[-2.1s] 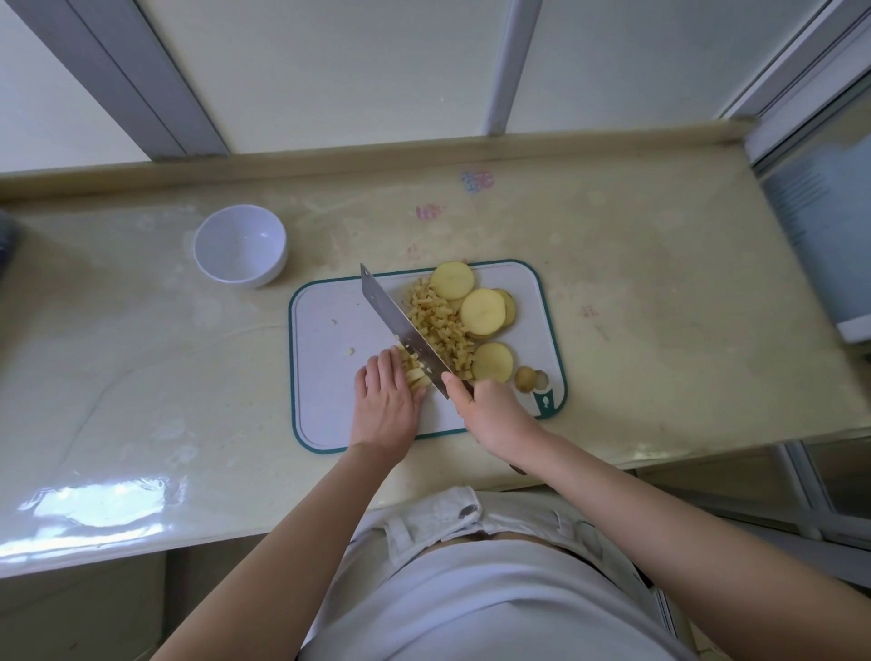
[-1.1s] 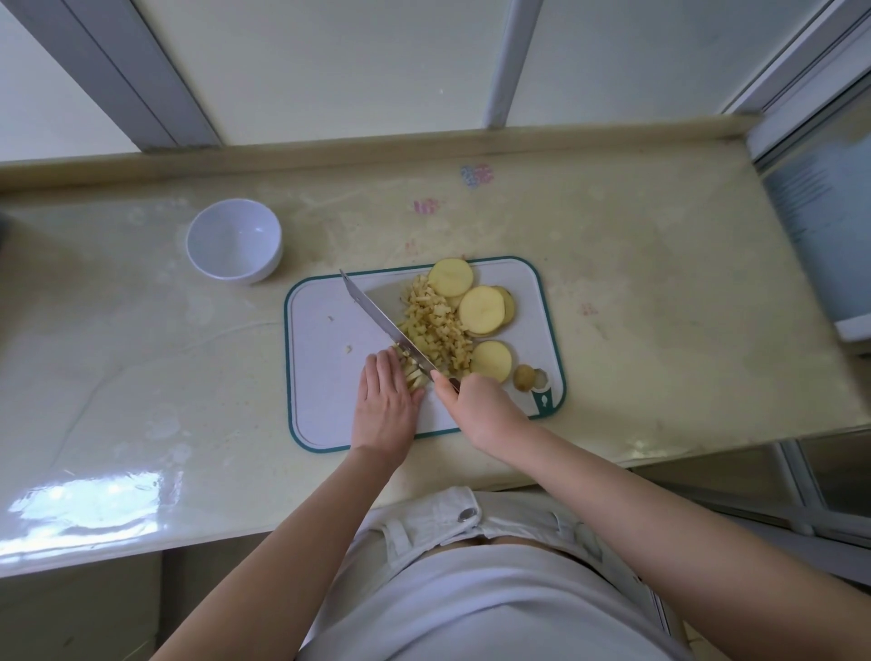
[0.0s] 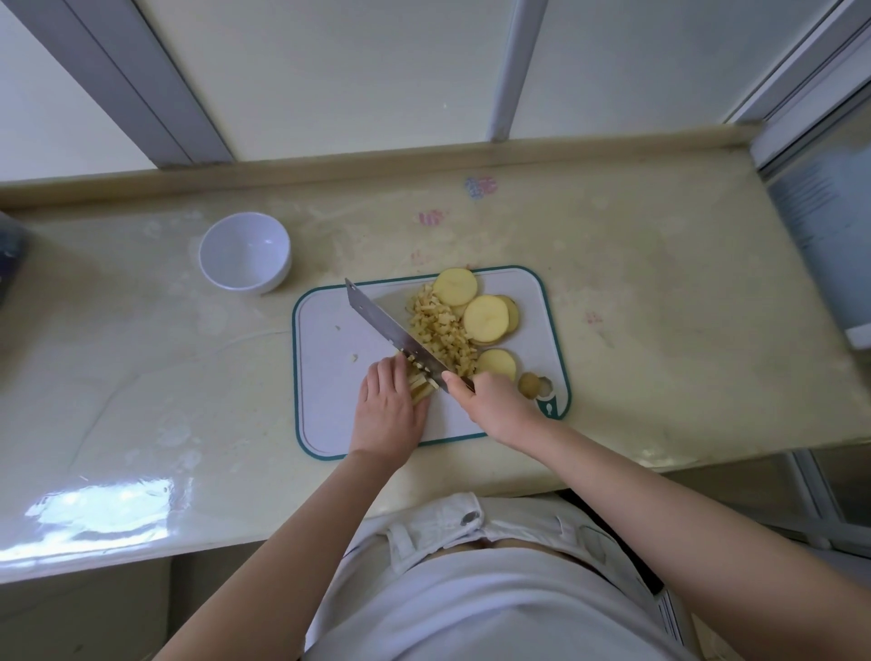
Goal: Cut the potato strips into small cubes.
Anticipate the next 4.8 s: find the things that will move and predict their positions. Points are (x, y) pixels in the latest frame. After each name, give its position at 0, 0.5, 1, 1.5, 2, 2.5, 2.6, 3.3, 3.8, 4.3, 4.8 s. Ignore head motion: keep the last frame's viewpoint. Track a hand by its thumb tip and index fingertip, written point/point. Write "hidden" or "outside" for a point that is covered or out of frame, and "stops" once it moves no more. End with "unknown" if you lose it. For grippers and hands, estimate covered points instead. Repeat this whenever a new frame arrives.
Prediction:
steel cleaver with brown handle: (410, 346) (409, 343) (401, 354) (398, 356) (396, 358) (409, 339) (410, 338) (409, 351) (405, 358) (402, 356) (396, 357)
left hand: (424, 395)/(394, 365) (412, 397)/(379, 372) (415, 396)/(380, 377) (414, 396)/(380, 377) (414, 396)/(381, 377) (414, 396)/(384, 377) (416, 395)/(387, 376) (403, 394)/(383, 367) (397, 383)/(392, 379) (392, 392)/(389, 391) (391, 393)/(391, 390)
right hand: (443, 371)/(475, 415) (447, 380)/(481, 418) (436, 383)/(468, 427) (431, 384)/(461, 427) (430, 387)/(461, 430) (445, 365)/(470, 411) (444, 368)/(470, 412) (447, 388)/(478, 429) (442, 389)/(475, 434) (437, 386)/(471, 430) (431, 389)/(462, 428)

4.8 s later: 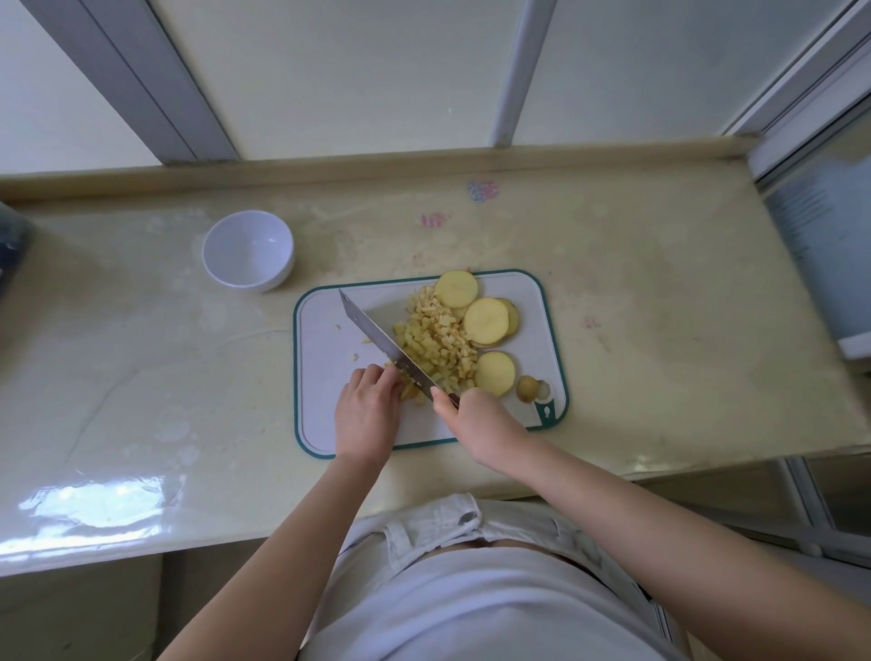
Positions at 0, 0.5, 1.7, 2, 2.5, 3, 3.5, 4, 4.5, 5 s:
steel cleaver with brown handle: (397, 357) (401, 354) (404, 347) (400, 354) (395, 357) (390, 357) (391, 351) (391, 351) (393, 347) (401, 336)
left hand: (390, 393)/(390, 390) (392, 396)/(391, 394) (385, 390)/(384, 371) (380, 384)/(383, 368) (381, 383)/(383, 375) (380, 382)/(382, 374) (381, 381)/(382, 372) (385, 380)/(383, 373) (396, 372)/(394, 363) (399, 374)/(397, 363)
right hand: (431, 389)/(462, 429) (436, 383)/(468, 424) (439, 379)/(468, 421) (434, 385)/(462, 431) (422, 387)/(449, 430) (420, 387)/(447, 429) (425, 382)/(454, 425) (424, 378)/(452, 420) (424, 380)/(453, 420) (435, 366)/(458, 410)

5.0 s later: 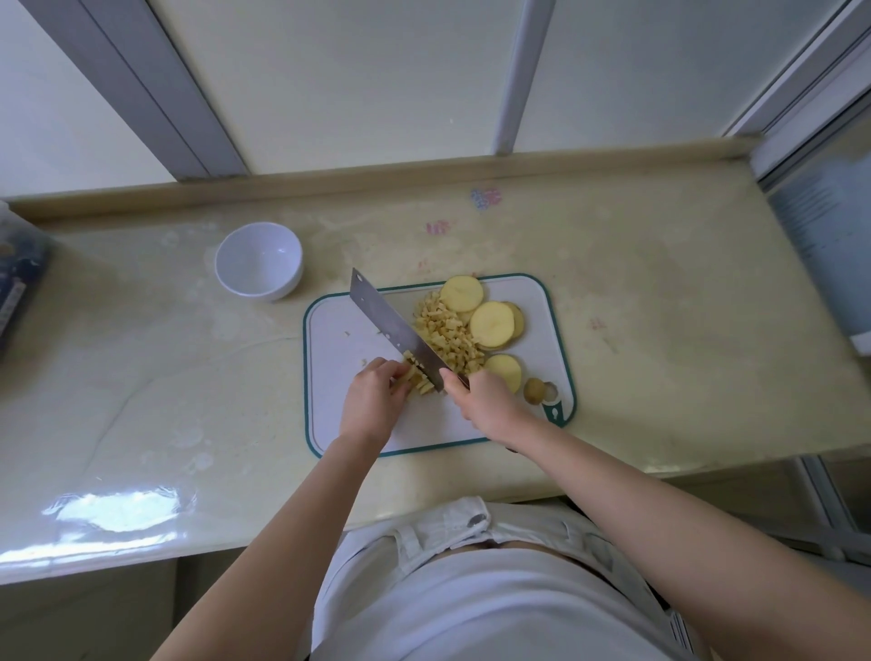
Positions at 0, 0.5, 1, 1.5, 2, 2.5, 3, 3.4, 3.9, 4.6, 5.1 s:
left hand: (406, 378)/(405, 367) (412, 377)/(400, 366) (405, 380)/(403, 386) stops
right hand: (442, 369)/(465, 412) (442, 368)/(471, 409) (448, 382)/(478, 424) (442, 381)/(472, 421) (434, 378)/(463, 415) (429, 389)/(458, 423) (438, 369)/(462, 409) (434, 383)/(462, 426) (438, 383)/(470, 424) (433, 373)/(461, 414) (439, 375)/(467, 416)

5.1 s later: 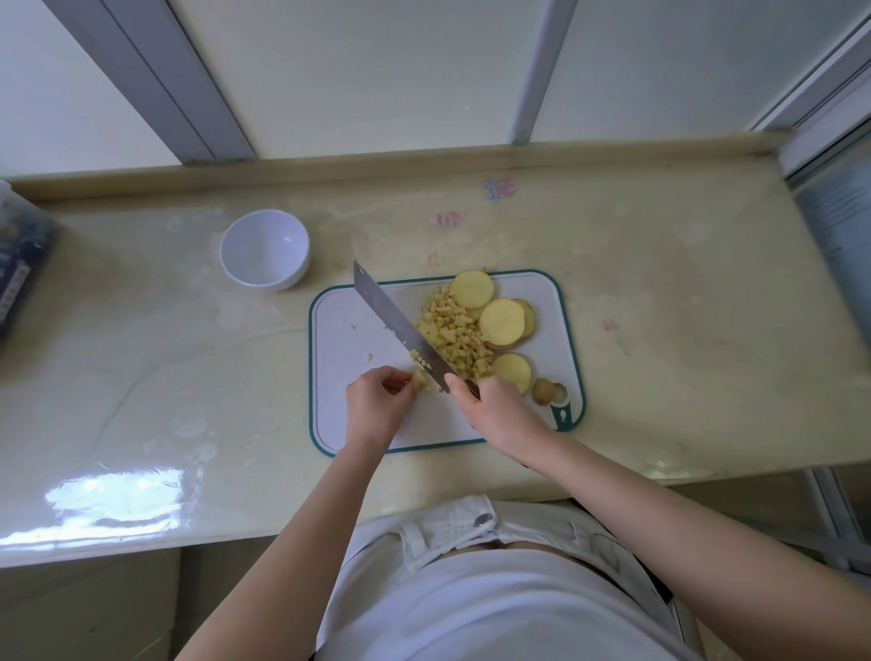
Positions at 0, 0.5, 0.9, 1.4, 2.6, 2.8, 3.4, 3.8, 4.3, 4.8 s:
steel cleaver with brown handle: (412, 338) (411, 364) (406, 361) (412, 354) (405, 361) (410, 354) (470, 323) (474, 324) (473, 330) (439, 377)
left hand: (414, 380)/(413, 378) (406, 386)/(409, 387) (407, 388)/(412, 390) (409, 389)/(414, 385) (404, 397)/(408, 405) (406, 398)/(407, 406) (473, 381)/(456, 329) (455, 346)/(448, 302) (384, 327)/(400, 313) (467, 358)/(484, 324)
right hand: (447, 374)/(474, 417) (449, 399)/(484, 437) (439, 395)/(473, 435) (444, 386)/(471, 429) (439, 393)/(469, 436) (444, 385)/(472, 432) (488, 341)/(490, 392) (495, 348)/(501, 399) (505, 356)/(509, 413) (471, 410)/(518, 410)

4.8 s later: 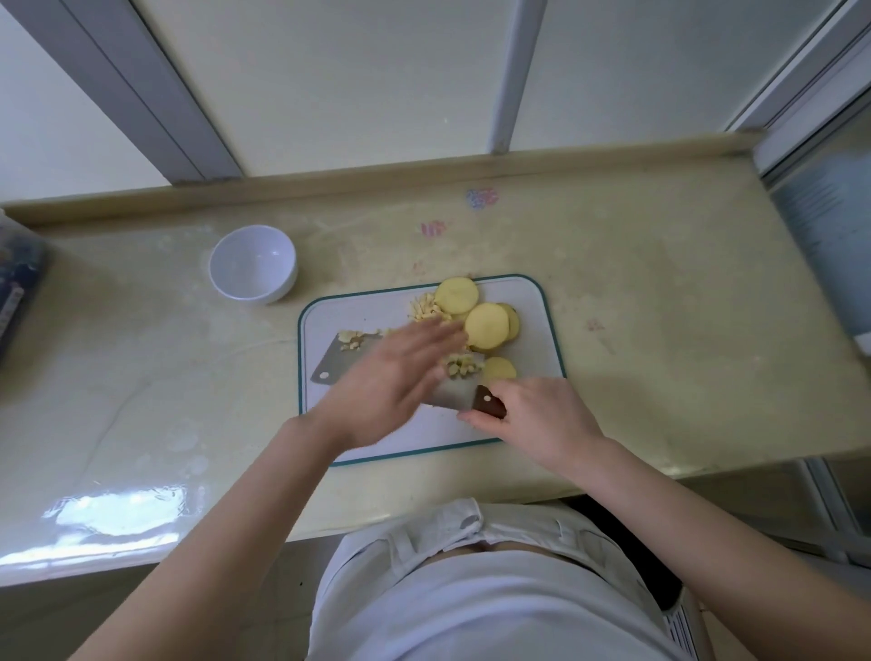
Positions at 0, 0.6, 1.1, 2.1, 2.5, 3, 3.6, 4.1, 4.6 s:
steel cleaver with brown handle: (422, 382) (432, 396) (448, 397) (516, 383) (567, 339) (575, 336) (570, 329) (513, 324) (475, 320)
round potato slice: (498, 373) (498, 373) (498, 373) (498, 373) (498, 373) (504, 383) (463, 391) (425, 399) (365, 388)
small potato end piece: (530, 392) (530, 392) (530, 392) (530, 392) (530, 392) (530, 392) (532, 391) (427, 361) hidden
left hand: (445, 361)/(463, 328) (444, 387)/(450, 340) (442, 405)/(448, 355) (408, 338)/(405, 304) (491, 383)/(496, 348) (507, 390)/(512, 368) (516, 392)/(525, 389) (433, 368)/(424, 361) (361, 362)/(350, 367)
right hand: (454, 413)/(501, 411) (468, 441)/(516, 432) (479, 433)/(524, 429) (545, 431)/(590, 449) (581, 388)/(576, 436) (586, 386)/(576, 429) (584, 381)/(575, 425) (530, 379)/(527, 422) (503, 372)/(506, 417)

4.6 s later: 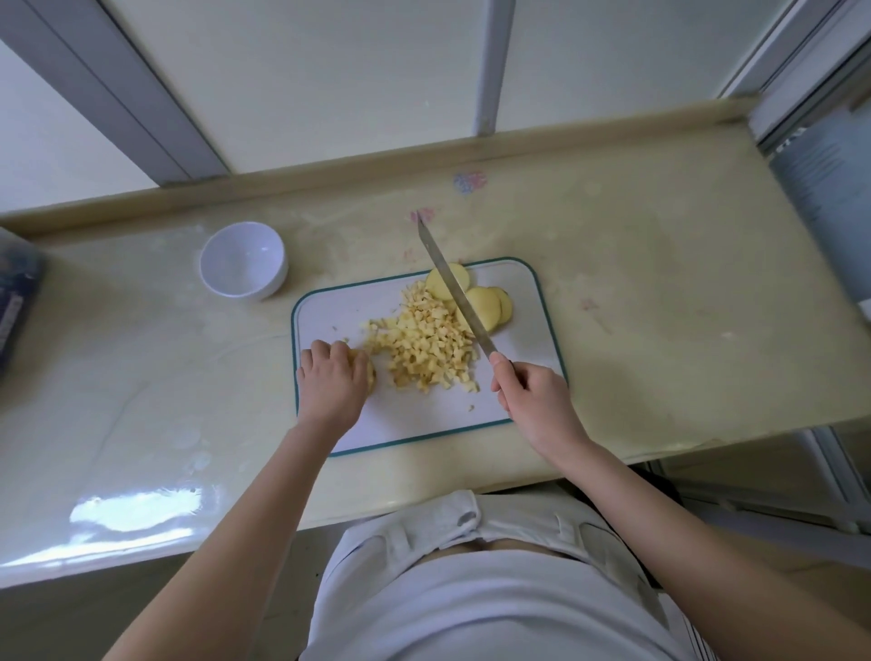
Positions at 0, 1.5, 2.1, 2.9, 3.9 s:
steel cleaver with brown handle: (463, 304) (520, 273) (478, 275) (447, 289) (431, 295)
round potato slice: (357, 377) (355, 375) (354, 380) (369, 404) (359, 383)
round potato slice: (479, 309) (493, 335) (476, 315) stops
left hand: (353, 353)/(344, 358) (492, 340)/(492, 307) (342, 349)/(347, 352) (362, 387)/(360, 371) (378, 388)/(354, 353)
right hand: (492, 354)/(498, 399) (537, 325)/(537, 371) (498, 331)/(504, 379) (472, 342)/(483, 390) (459, 346)/(470, 390)

